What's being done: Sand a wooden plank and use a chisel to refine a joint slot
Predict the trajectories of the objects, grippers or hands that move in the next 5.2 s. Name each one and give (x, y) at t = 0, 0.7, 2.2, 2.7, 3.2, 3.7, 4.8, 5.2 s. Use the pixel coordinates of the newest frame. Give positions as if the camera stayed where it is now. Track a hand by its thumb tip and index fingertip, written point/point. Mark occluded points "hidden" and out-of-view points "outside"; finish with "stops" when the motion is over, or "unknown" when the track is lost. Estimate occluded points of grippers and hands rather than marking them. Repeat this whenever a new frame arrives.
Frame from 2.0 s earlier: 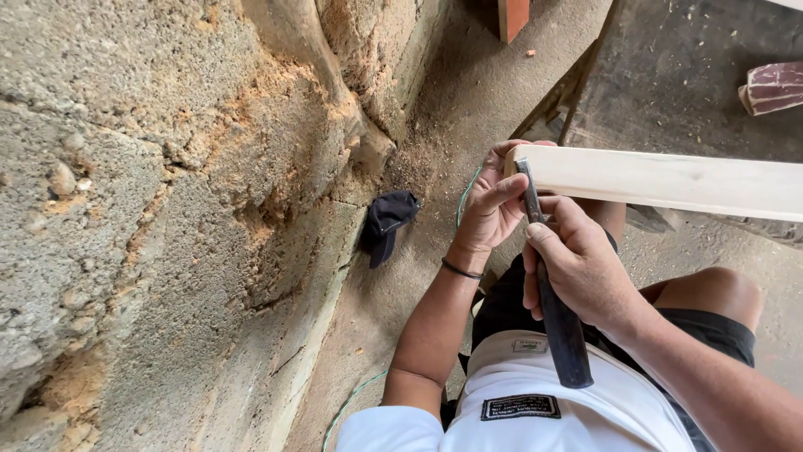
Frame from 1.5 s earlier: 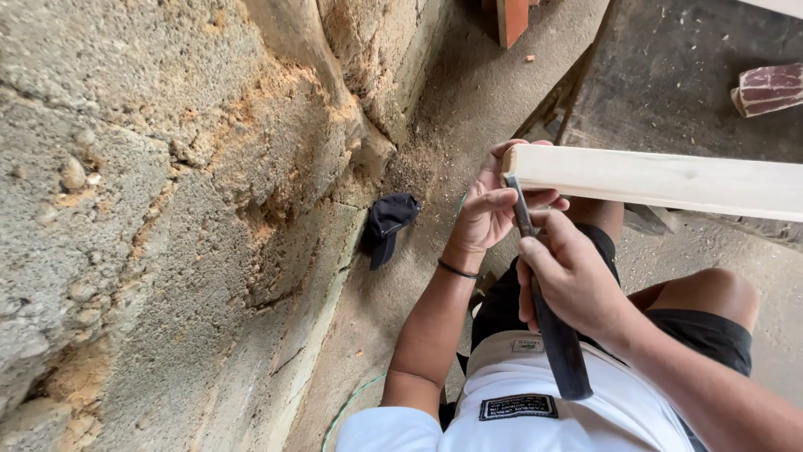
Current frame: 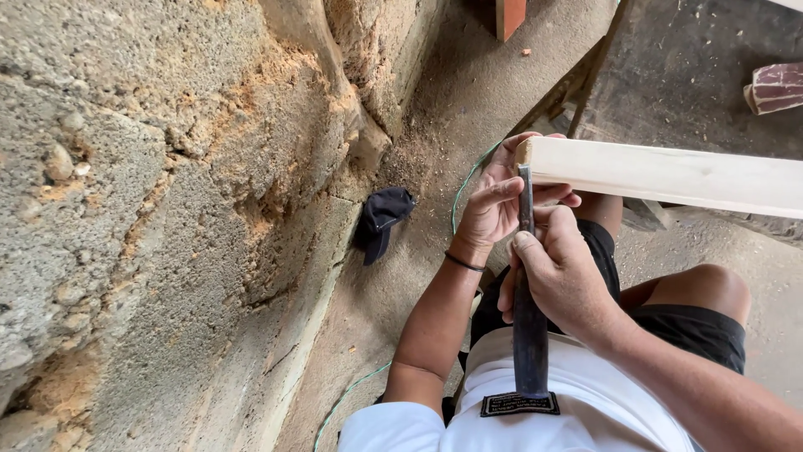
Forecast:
pale wooden plank: (661, 176) (678, 177) (703, 175) (733, 176) (727, 158) (727, 157) (662, 162) (666, 160)
black-handled chisel: (528, 284) (544, 264) (631, 237) (636, 183) (626, 168) (619, 164) (635, 110) (631, 103)
left hand: (520, 185)/(535, 136) (527, 153)/(530, 135) (518, 142)/(543, 137) (536, 161)/(533, 129) (550, 160)/(535, 133) (550, 146)/(527, 133) (542, 140)/(529, 135) (541, 138)/(530, 137)
right hand: (513, 238)/(510, 248) (529, 214)/(528, 218) (606, 186)/(586, 190) (594, 175)/(555, 137) (594, 172)/(552, 139) (594, 164)/(553, 139) (598, 132)/(544, 125) (586, 128)/(538, 127)

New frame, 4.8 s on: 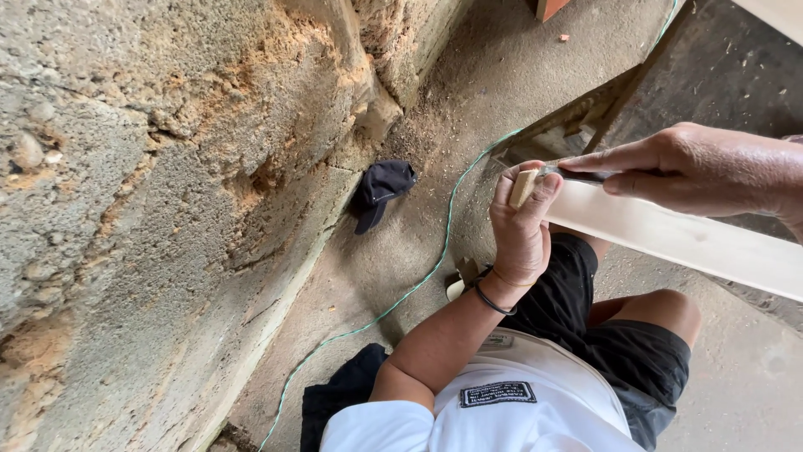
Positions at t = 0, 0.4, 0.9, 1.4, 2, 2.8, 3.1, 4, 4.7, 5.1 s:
pale wooden plank: (665, 234) (669, 233) (663, 231) (660, 235) (648, 241) (742, 344) (750, 351) (721, 334) (717, 331) (727, 335)
black-handled chisel: (652, 175) (650, 167) (648, 159) (608, 158) (671, 265) (736, 380) (622, 428) (590, 433) (592, 433) (591, 417)
left hand: (551, 181)/(539, 169) (551, 178)/(540, 172) (551, 179)/(540, 171) (543, 180)/(540, 171) (545, 202)/(567, 189) (617, 322)/(649, 305) (602, 338)/(651, 305) (593, 332)/(641, 291) (595, 321)/(639, 291) (597, 309)/(641, 288)
right hand: (609, 188)/(557, 164) (598, 182)/(550, 165) (609, 179)/(559, 168) (584, 162)/(548, 149) (668, 241)/(664, 223) (738, 352)/(766, 331) (619, 379)/(626, 339) (592, 364)/(600, 339) (592, 362)/(596, 340) (592, 352)/(596, 329)

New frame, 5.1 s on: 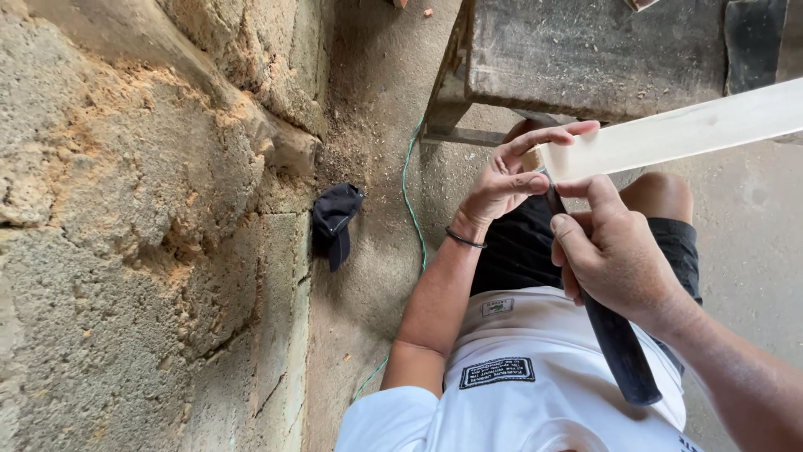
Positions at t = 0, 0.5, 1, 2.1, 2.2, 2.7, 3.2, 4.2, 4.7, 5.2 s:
pale wooden plank: (665, 136) (679, 127) (688, 132) (683, 131) (685, 131) (684, 134) (684, 134) (690, 128) stops
black-handled chisel: (592, 289) (588, 270) (594, 267) (581, 285) (576, 274) (592, 308) (590, 307) (583, 257) (595, 295) (591, 256)
left hand: (543, 184)/(570, 143) (538, 154)/(567, 137) (514, 146)/(567, 147) (544, 184)/(566, 142) (543, 173)/(564, 141) (543, 196)/(570, 147) (544, 196)/(571, 146) (527, 154)/(561, 142) (528, 176)/(568, 142) (543, 170)/(562, 142)
right hand: (560, 225)/(552, 203) (556, 204)/(548, 182) (561, 205)/(551, 190) (553, 218)/(545, 202) (551, 208)/(542, 191) (563, 238)/(555, 219) (564, 236)/(555, 215) (552, 200)/(539, 179) (562, 225)/(551, 207) (559, 187)/(545, 169)

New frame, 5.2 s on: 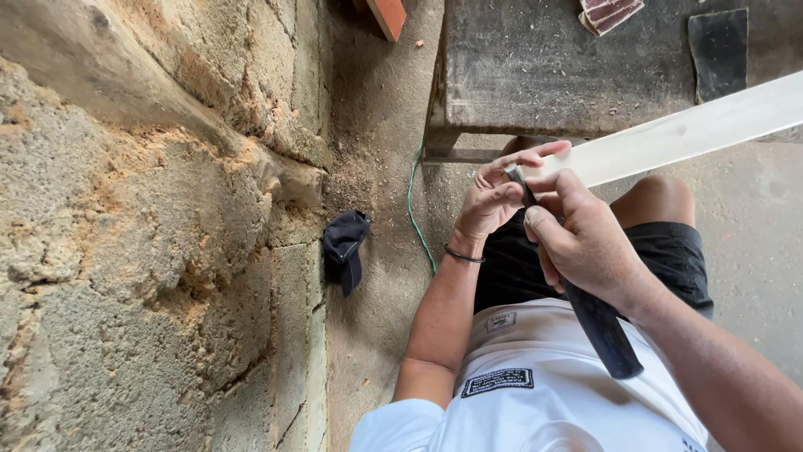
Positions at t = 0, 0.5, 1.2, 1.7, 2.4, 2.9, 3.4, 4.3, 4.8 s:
black-handled chisel: (568, 272) (592, 301) (594, 292) (591, 278) (586, 269) (589, 271) (595, 277) (591, 268) (584, 258)
left hand: (522, 191)/(538, 163) (526, 208)/(542, 161) (529, 208)/(544, 159) (529, 205)/(548, 153) (528, 205)/(546, 152) (525, 204)/(547, 150) (526, 202)/(546, 150) (527, 198)/(546, 145) (529, 201)/(542, 138)
right hand: (532, 209)/(517, 192) (551, 234)/(540, 220) (552, 230)/(544, 218) (548, 220)/(547, 219) (545, 215)/(549, 218) (544, 214)/(547, 214) (550, 221)/(550, 221) (545, 212)/(548, 213) (543, 203)/(535, 203)

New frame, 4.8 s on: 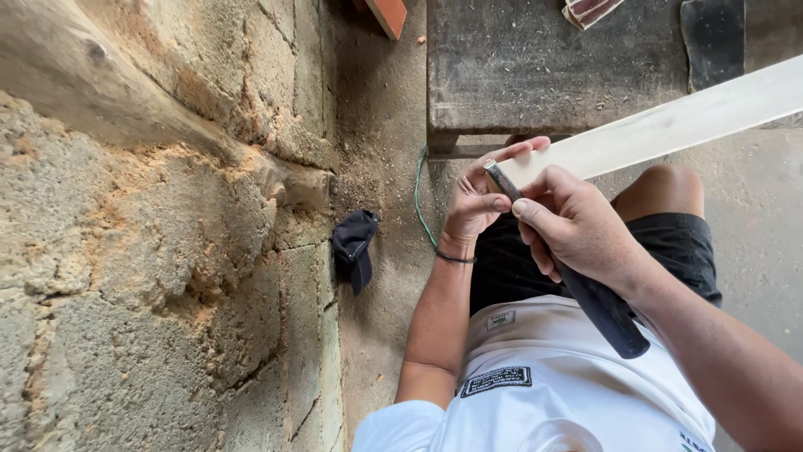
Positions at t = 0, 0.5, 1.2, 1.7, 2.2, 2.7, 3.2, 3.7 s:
pale wooden plank: (647, 134) (631, 133) (623, 139) (633, 137) (617, 139) (626, 141) (623, 137) (619, 126)
black-handled chisel: (562, 260) (570, 268) (569, 269) (558, 252) (562, 232) (571, 233) (582, 216) (583, 184)
left hand: (510, 203)/(523, 139) (503, 201)/(522, 146) (503, 202)/(523, 146) (508, 206)/(523, 143) (502, 179)/(519, 155) (526, 212)/(523, 155) (519, 210)/(518, 146) (520, 207)/(517, 146)
right hand: (520, 206)/(514, 205) (524, 215)/(536, 220) (520, 214)/(532, 219) (512, 201)/(513, 205) (547, 208)/(545, 191) (552, 208)/(536, 174) (553, 221)/(520, 189) (551, 198)/(512, 190)

